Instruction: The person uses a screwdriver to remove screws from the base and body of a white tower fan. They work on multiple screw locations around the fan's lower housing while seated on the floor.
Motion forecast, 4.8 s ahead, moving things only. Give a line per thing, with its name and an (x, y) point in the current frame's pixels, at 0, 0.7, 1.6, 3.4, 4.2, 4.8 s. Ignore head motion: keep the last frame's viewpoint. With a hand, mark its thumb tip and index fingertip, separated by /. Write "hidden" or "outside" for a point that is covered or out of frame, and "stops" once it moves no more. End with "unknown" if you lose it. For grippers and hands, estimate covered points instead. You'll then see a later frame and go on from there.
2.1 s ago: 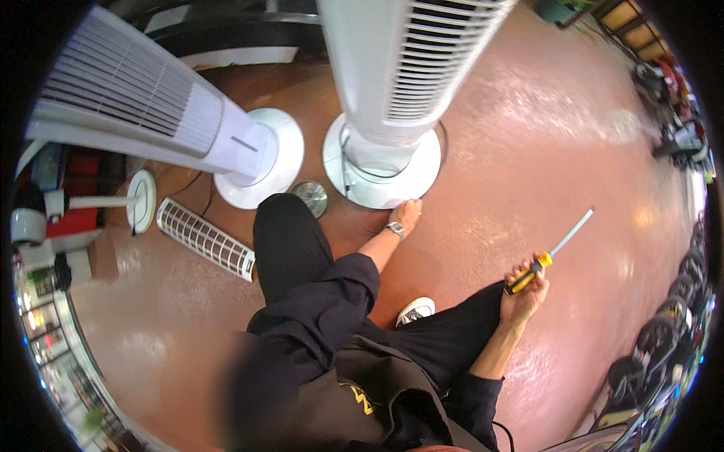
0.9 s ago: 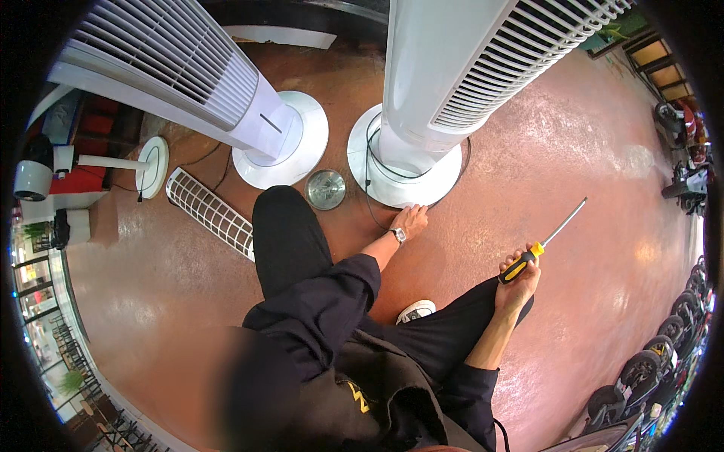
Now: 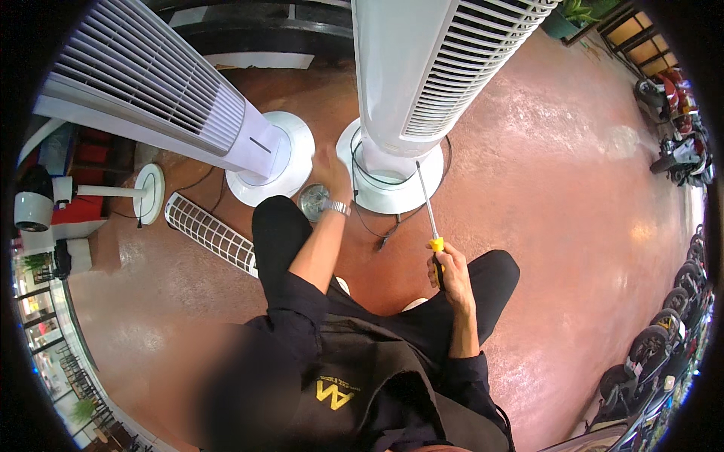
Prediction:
yellow and black screwdriver: (437, 244) (418, 237) (421, 232) (416, 250) (409, 253) (416, 247)
white tower fan: (413, 90) (427, 82) (421, 81) (389, 160) (370, 110) (369, 112)
left hand: (332, 147)/(322, 144) (383, 146)/(373, 81) (358, 92)/(375, 75) (352, 61)/(369, 31) (341, 73)/(377, 39) (341, 78)/(374, 41)
right hand: (439, 252)/(428, 247) (424, 238)/(403, 234) (419, 231)/(412, 236) (423, 249)/(404, 249) (416, 257)/(397, 250) (422, 251)/(405, 243)

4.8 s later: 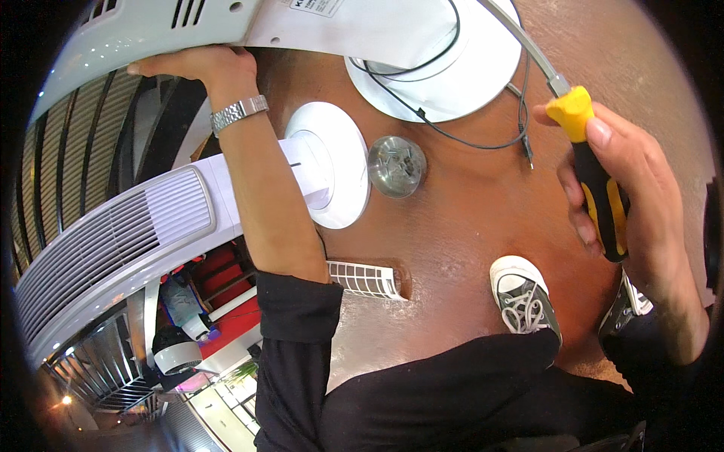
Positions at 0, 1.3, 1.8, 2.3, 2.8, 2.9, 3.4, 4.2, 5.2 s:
yellow and black screwdriver: (571, 111) (488, 36) (515, 3) outside outside outside outside outside (505, 18)
white tower fan: (283, 23) (267, 18) (270, 1) outside outside outside outside stops
left hand: (131, 80)/(161, 14) (137, 83)/(162, 22) (157, 68)/(177, 26) (178, 48)/(222, 10) (197, 31)/(232, 11) (202, 30)/(232, 12) outside outside outside
right hand: (590, 104)/(544, 120) (522, 15)/(464, 98) (522, 7)/(540, 8) outside/(548, 51) outside/(570, 12) (530, 9)/(573, 8) (529, 23)/(549, 8) (583, 93)/outside (564, 149)/(584, 57)

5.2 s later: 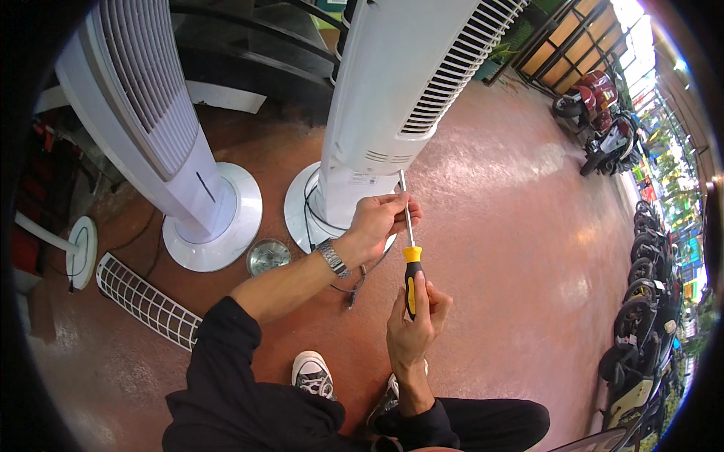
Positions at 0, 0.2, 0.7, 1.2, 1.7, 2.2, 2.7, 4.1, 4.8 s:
yellow and black screwdriver: (412, 253) (409, 254) (412, 255) (415, 255) (416, 255) (410, 259) (401, 261) (407, 265) (408, 270)
left hand: (404, 194)/(412, 202) (404, 195)/(412, 200) (403, 193)/(413, 200) (404, 193)/(414, 198) (408, 192)/(416, 196) (409, 192)/(415, 197) (404, 192)/(412, 194) (406, 196)/(413, 201) (385, 177)/(400, 177)
right hand: (404, 290)/(425, 272) (407, 290)/(424, 273) (410, 291)/(427, 276) (419, 289)/(428, 279) (409, 291)/(431, 280) (408, 292)/(425, 283) (405, 291)/(409, 278) (395, 307)/(414, 294) (401, 309)/(417, 299)

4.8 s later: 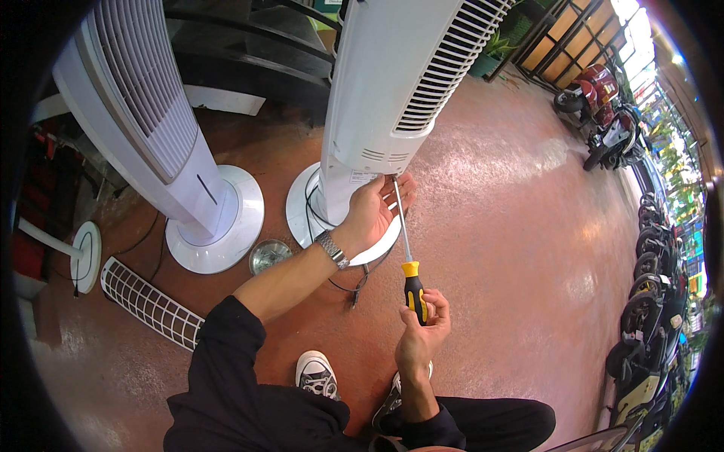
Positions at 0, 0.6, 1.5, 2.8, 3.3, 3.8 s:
yellow and black screwdriver: (411, 268) (450, 271) (432, 242) (422, 203) stops
left hand: (386, 175)/(401, 175) (296, 237)/(295, 233) (406, 185)/(414, 190) (419, 178)/(426, 184) (417, 173)/(423, 177) (402, 164)/(398, 154)
right hand: (404, 308)/(420, 297) (458, 306)/(467, 295) (443, 276)/(447, 266) (436, 221)/(420, 218) (433, 219)/(423, 215) (435, 217)/(423, 208)

